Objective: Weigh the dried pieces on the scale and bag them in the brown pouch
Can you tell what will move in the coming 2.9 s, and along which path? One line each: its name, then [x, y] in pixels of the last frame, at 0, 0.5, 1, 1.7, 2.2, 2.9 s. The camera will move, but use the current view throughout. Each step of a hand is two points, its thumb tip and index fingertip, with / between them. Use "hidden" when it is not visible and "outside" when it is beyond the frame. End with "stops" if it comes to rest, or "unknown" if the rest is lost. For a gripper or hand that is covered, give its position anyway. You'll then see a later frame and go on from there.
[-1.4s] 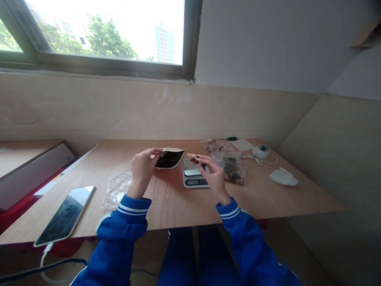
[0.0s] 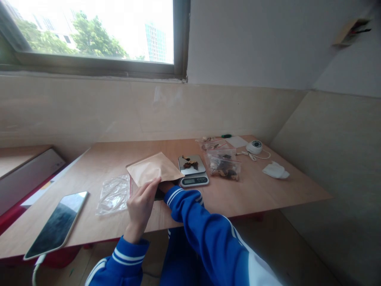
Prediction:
brown paper pouch: [154, 171] [154, 167] [156, 161] stops
bunch of dried brown peel pieces: hidden hidden [164, 172] [196, 161] [193, 159] [193, 160]
left hand: [157, 185]/[160, 178] [155, 178]/[157, 173] [154, 166]/[155, 164] [154, 159]/[153, 156] [152, 161]/[151, 158] [154, 163]/[153, 160]

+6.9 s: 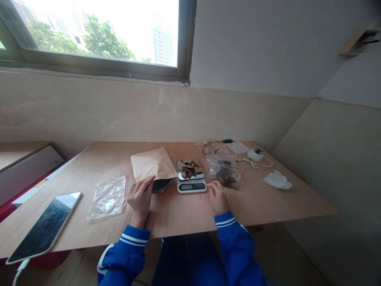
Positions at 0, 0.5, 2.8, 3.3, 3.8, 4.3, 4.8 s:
small dried brown peel piece: hidden hidden hidden hidden hidden [179, 179] [183, 162]
right hand: [213, 188]/[205, 188] [203, 183]/[198, 180] [145, 184]/[141, 179] unknown

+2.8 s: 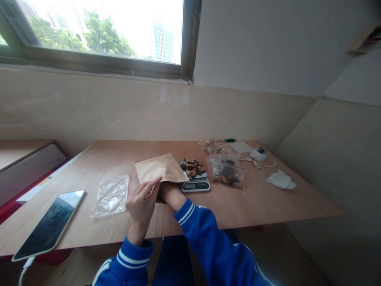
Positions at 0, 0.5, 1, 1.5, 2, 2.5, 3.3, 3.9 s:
brown paper pouch: [160, 171] [163, 169] [162, 167] [156, 160] stops
small dried brown peel piece: hidden hidden hidden [182, 178] [186, 161] hidden hidden hidden
left hand: [158, 183]/[160, 177] [160, 183]/[162, 177] [159, 180]/[160, 174] [152, 176]/[152, 170] [152, 179]/[154, 174] stops

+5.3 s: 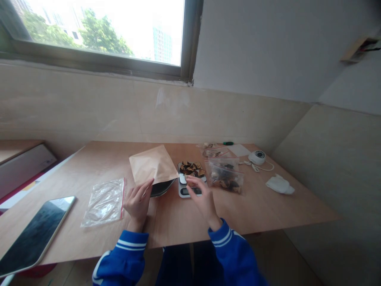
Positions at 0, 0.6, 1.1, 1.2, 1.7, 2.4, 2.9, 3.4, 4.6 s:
small dried brown peel piece: [190, 183] [191, 174] hidden hidden hidden hidden hidden hidden hidden
right hand: [188, 186]/[185, 181] [192, 177]/[189, 172] [203, 178]/[204, 177] [207, 179]/[205, 177] [215, 191]/[210, 192] [215, 191]/[210, 192] [154, 193]/[149, 185] [155, 190]/[151, 191] [165, 186]/[159, 184]

